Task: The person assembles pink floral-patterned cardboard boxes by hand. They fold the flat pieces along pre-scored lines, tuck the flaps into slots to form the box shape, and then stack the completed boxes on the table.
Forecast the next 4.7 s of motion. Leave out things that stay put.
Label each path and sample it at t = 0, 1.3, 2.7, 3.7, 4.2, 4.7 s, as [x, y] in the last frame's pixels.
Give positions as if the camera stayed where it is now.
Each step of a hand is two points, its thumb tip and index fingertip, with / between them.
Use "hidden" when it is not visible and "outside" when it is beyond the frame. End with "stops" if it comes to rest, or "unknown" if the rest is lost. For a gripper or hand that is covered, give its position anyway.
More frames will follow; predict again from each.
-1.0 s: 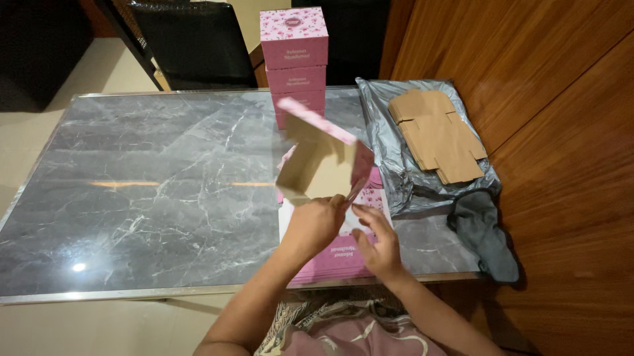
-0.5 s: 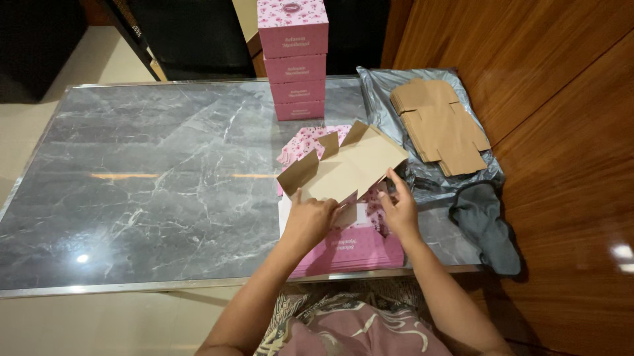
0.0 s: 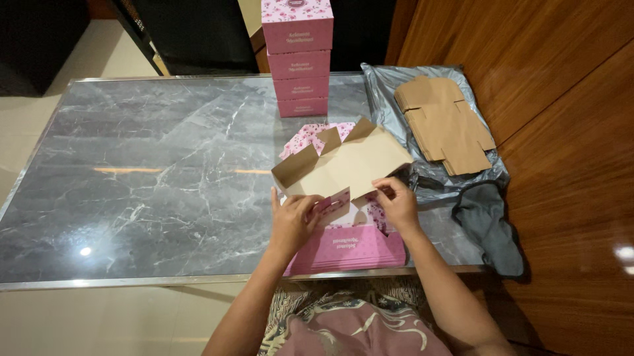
pink floral cardboard box: [340, 170] [326, 177] [347, 192] [350, 196] [372, 185] [350, 175]
left hand: [318, 210]/[320, 201] [313, 192]/[315, 180] [335, 198]/[347, 216] [342, 207]/[369, 208] [373, 245]/[371, 226] [297, 195]/[296, 187]
right hand: [376, 192]/[376, 185] [350, 207]/[347, 200] [372, 200]/[373, 194] [365, 206]/[367, 205] [369, 185]/[377, 176] [349, 211]/[347, 191]

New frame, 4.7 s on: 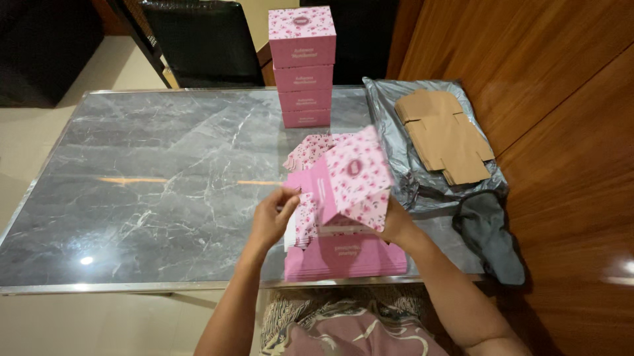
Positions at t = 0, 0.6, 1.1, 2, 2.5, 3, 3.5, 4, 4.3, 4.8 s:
pink floral cardboard box: [352, 183] [344, 202] [354, 204] [346, 203] [344, 202] [344, 202] [346, 203] [356, 210] [365, 213] [342, 211]
left hand: [300, 202]/[299, 195] [316, 206]/[297, 168] [326, 216]/[317, 183] [316, 201]/[315, 189] [314, 202]/[315, 193] [315, 202]/[315, 198] [314, 203]/[317, 199] [325, 205]/[326, 199] [342, 222]/[327, 191] [321, 240]/[300, 177]
right hand: [351, 218]/[349, 199] [380, 196]/[387, 175] [408, 199]/[397, 185] [370, 200]/[376, 191] [367, 198]/[374, 189] [367, 198]/[375, 187] [368, 199]/[377, 190] [381, 209]/[385, 200] [395, 217]/[399, 203] [371, 238]/[383, 224]

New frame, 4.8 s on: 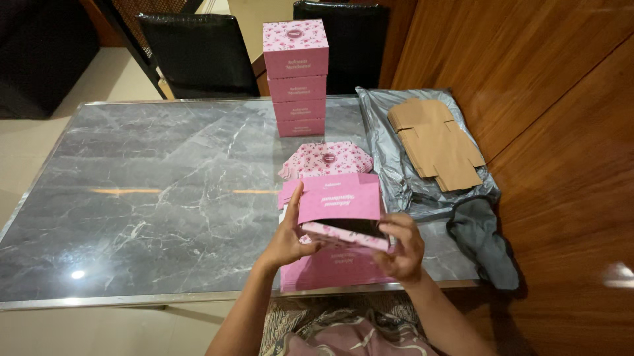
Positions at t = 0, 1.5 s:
left hand: [320, 246]/[299, 183] [321, 211]/[323, 200]
right hand: [370, 244]/[381, 229] [372, 213]/[375, 189]

